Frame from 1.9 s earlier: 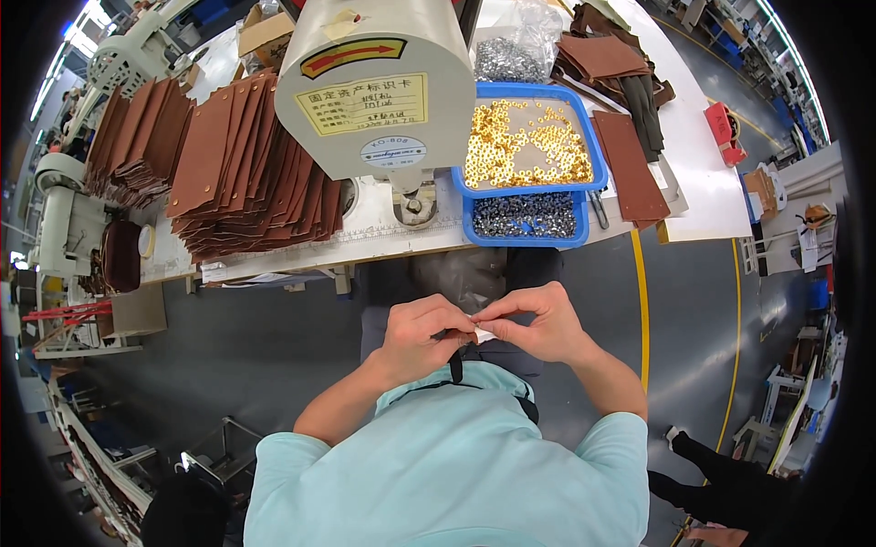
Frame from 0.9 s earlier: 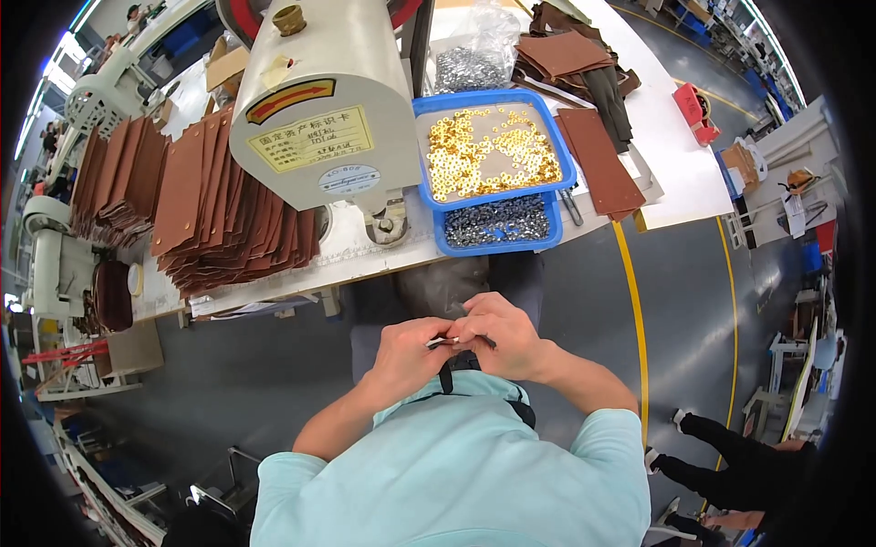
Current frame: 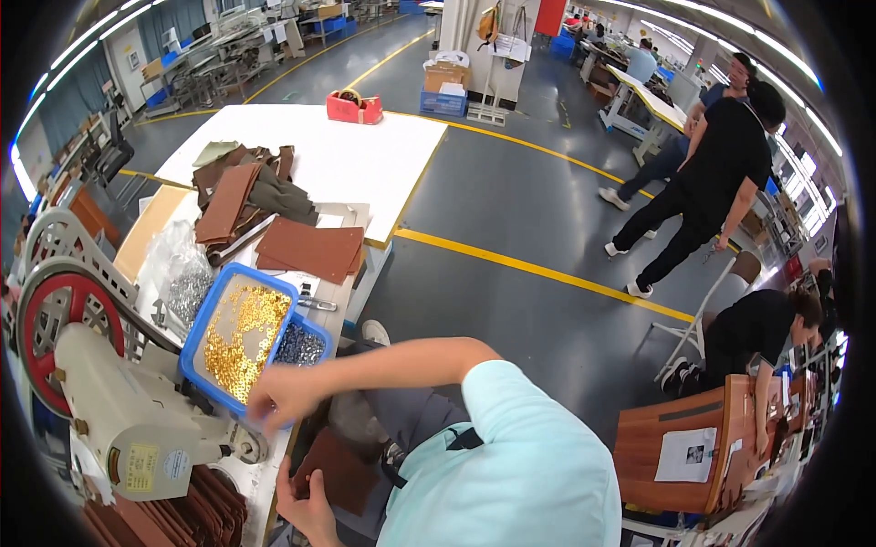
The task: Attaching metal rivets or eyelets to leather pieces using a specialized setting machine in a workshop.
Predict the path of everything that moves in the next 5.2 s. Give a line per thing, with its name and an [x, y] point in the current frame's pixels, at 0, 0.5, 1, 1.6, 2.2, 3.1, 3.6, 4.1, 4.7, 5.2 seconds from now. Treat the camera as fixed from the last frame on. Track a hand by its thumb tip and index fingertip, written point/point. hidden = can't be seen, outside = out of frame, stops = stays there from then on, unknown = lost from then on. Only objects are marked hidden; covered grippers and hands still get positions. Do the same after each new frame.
brown leather panel with white backing: [337, 472] [332, 478] [327, 463] [325, 457] [333, 462] [322, 456] [318, 454] [325, 468] [331, 466] [344, 481]
left hand: [316, 472]/[289, 456] [307, 482]/[296, 470] [312, 466]/[297, 447] [298, 463]/[298, 448] [327, 462]/[320, 449] [335, 479]/[331, 480] [343, 478]/[342, 485] [350, 484]/[341, 483] [348, 481]/[340, 481] [352, 480]/[333, 475]
right hand: [276, 426]/[260, 416] [254, 367]/[249, 354] [268, 355]/[267, 350] [289, 420]/[283, 418] [327, 450]/[320, 444] [313, 348]/[307, 346] [335, 449]/[329, 449] [354, 466]/[350, 465] [352, 469]/[340, 468] [356, 466]/[341, 466]

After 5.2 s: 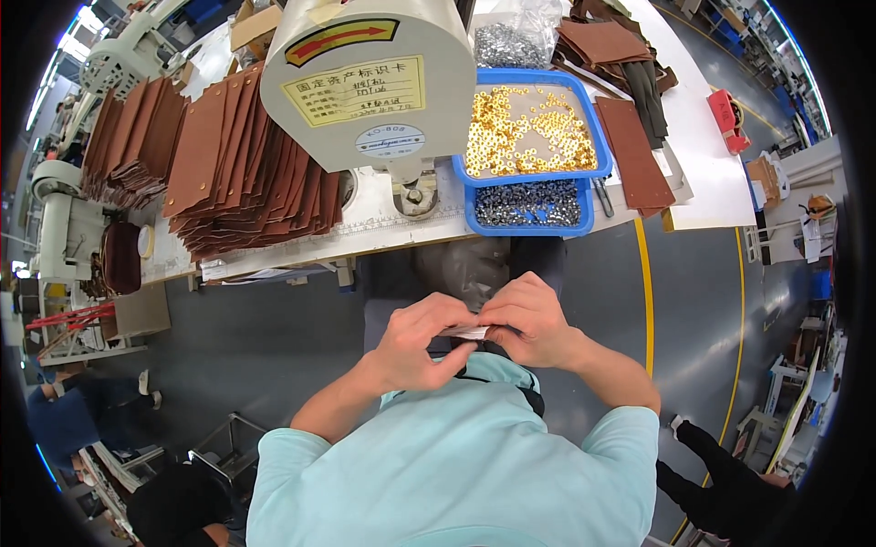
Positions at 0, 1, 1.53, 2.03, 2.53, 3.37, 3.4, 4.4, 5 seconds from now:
brown leather panel with white backing: [467, 332] [478, 301] [479, 292] [464, 287] [464, 291] [486, 301] [486, 302] [490, 315] [476, 337]
left hand: [474, 340]/[477, 323] [430, 313]/[429, 296] [467, 291]/[466, 277] [441, 251]/[452, 245] [453, 251]/[465, 242] [479, 293]/[482, 278] [478, 295]/[481, 279] [480, 303]/[467, 297] [474, 346]/[466, 344]
right hand: [484, 330]/[484, 321] [526, 295]/[524, 284] [537, 153]/[537, 145] [539, 148]/[547, 147] [487, 262]/[483, 254] [492, 278]/[496, 257] [496, 274]/[497, 257] [526, 224]/[524, 219] [493, 333]/[487, 330]

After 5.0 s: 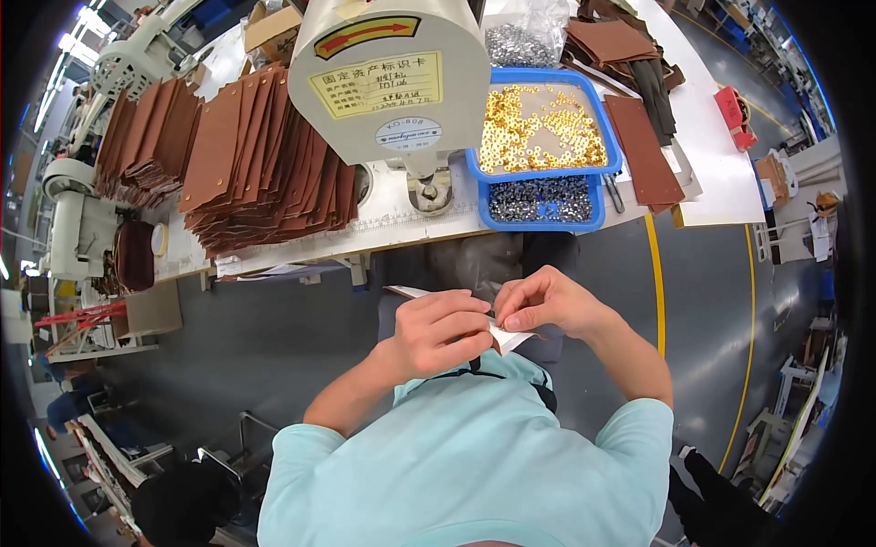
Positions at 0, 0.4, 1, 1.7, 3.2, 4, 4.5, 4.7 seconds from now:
brown leather panel with white backing: [490, 328] [491, 328] [497, 323] [494, 313] [485, 304] [492, 281] [492, 281] [482, 286]
left hand: [488, 337]/[480, 334] [485, 336]/[482, 334] [486, 325]/[483, 319] [493, 319]/[510, 264] [472, 281]/[483, 256] [480, 300]/[484, 291] [479, 314]/[480, 313] [480, 319]/[476, 319]
right hand: [506, 325]/[501, 322] [507, 331]/[498, 324] [502, 336]/[499, 319] [499, 312]/[500, 304] [494, 270]/[497, 260] [539, 208]/[537, 196] [541, 198]/[542, 195] [513, 281]/[504, 273]

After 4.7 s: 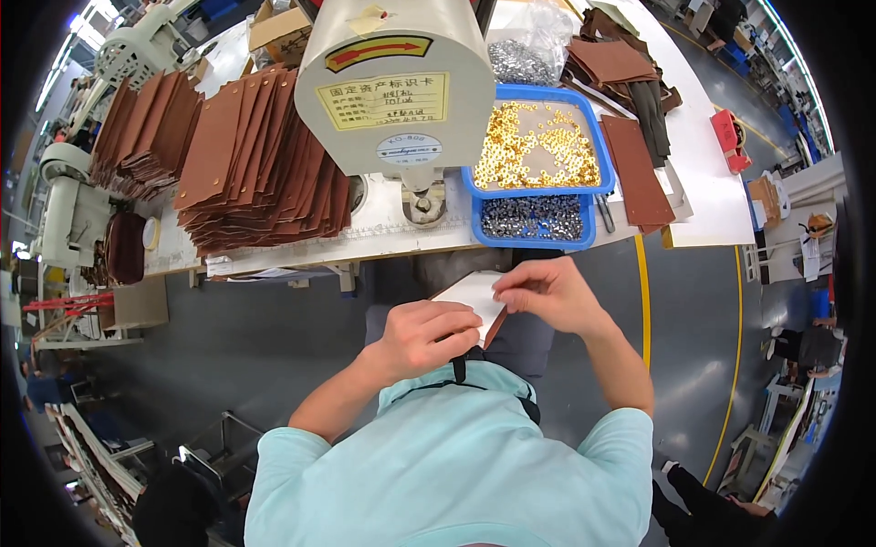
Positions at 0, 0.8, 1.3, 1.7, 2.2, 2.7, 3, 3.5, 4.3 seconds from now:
brown leather panel with white backing: [474, 301] [467, 310] [470, 314] [471, 324] [458, 300] [478, 294] [489, 293] [464, 303] [416, 318]
left hand: [469, 334]/[466, 333] [471, 346]/[470, 344] [467, 344]/[466, 340] [463, 341]/[469, 339] [477, 315]/[490, 295] [507, 322]/[513, 295] [513, 321]/[518, 295] [495, 304]/[499, 280] [444, 339]/[425, 323]
right hand: [504, 297]/[495, 289] [491, 338]/[488, 338] [489, 335]/[486, 331] [487, 346]/[483, 334] [482, 318]/[493, 312] [497, 317]/[504, 312] [508, 312]/[514, 313] [489, 306]/[495, 299] [427, 335]/[438, 328]

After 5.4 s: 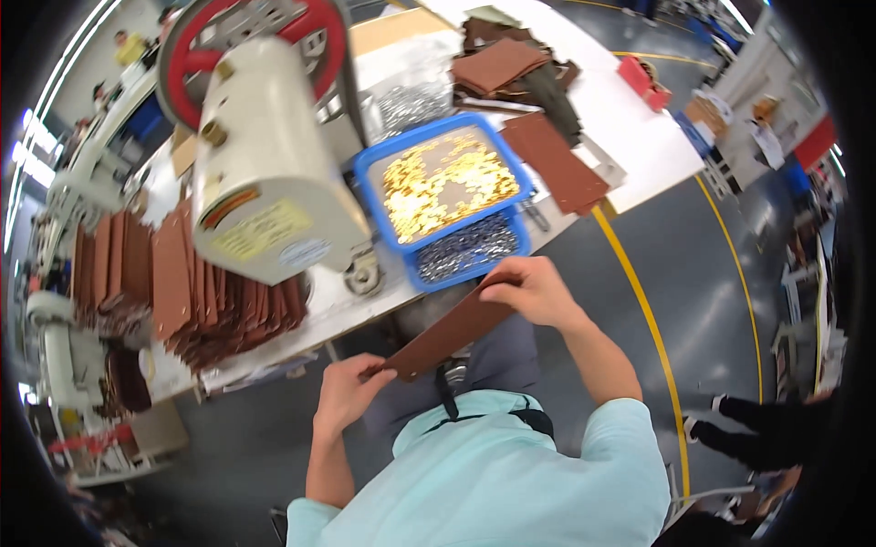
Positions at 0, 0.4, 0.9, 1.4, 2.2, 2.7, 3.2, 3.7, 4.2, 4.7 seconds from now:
brown leather panel with white backing: [446, 332] [422, 336] [201, 375] [166, 288] stops
brown leather panel with white backing: [556, 163] [556, 163] [556, 163] [556, 163] [539, 154] [543, 152] [599, 121] [464, 297] [416, 338] [429, 344]
left hand: [389, 374]/[385, 365] [378, 390]/[367, 373] [256, 370]/[222, 359] [138, 283]/[124, 279] [437, 385]/[432, 375] [425, 383]/[420, 373] [447, 362]/[444, 347] [455, 298]/[456, 284] [401, 324]/[403, 318] [402, 315]/[406, 300]
right hand: [484, 295]/[483, 284] [495, 279]/[495, 270] [389, 367]/[376, 341] [454, 357]/[447, 349] [546, 189]/[571, 159] [538, 196]/[552, 172] [617, 175]/[614, 173] [489, 381]/[491, 368] [458, 190]/[460, 184] [437, 276]/[433, 269]

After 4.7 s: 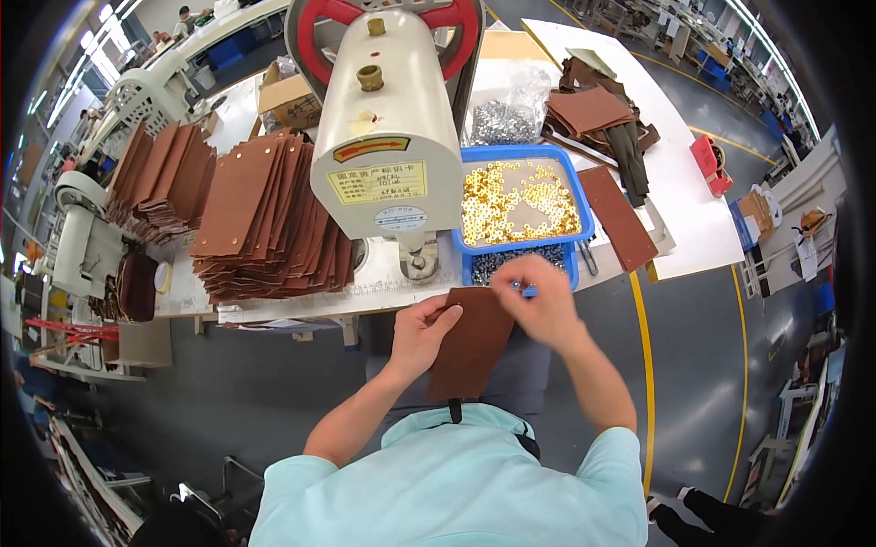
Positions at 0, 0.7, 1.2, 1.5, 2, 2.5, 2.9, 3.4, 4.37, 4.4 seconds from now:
brown leather panel with white backing: [469, 343] [481, 345] [487, 356] [487, 357] [471, 357] [475, 361] [494, 374] [489, 361] stops
left hand: [455, 308]/[462, 297] [476, 344]/[479, 324] [470, 360]/[473, 352] [469, 368]/[471, 365] [471, 377]/[478, 376] [471, 381]/[476, 377] [472, 381]/[476, 375] [484, 379]/[491, 344] [470, 369]/[486, 327] [464, 364]/[483, 322]
right hand: [502, 283]/[501, 276] [496, 324]/[497, 316] [530, 275]/[531, 269] [530, 273]/[529, 268] [493, 372]/[490, 371] [486, 377]/[483, 373] [483, 390]/[483, 375] [488, 371]/[486, 365] [503, 335]/[503, 322] [521, 309]/[522, 298]

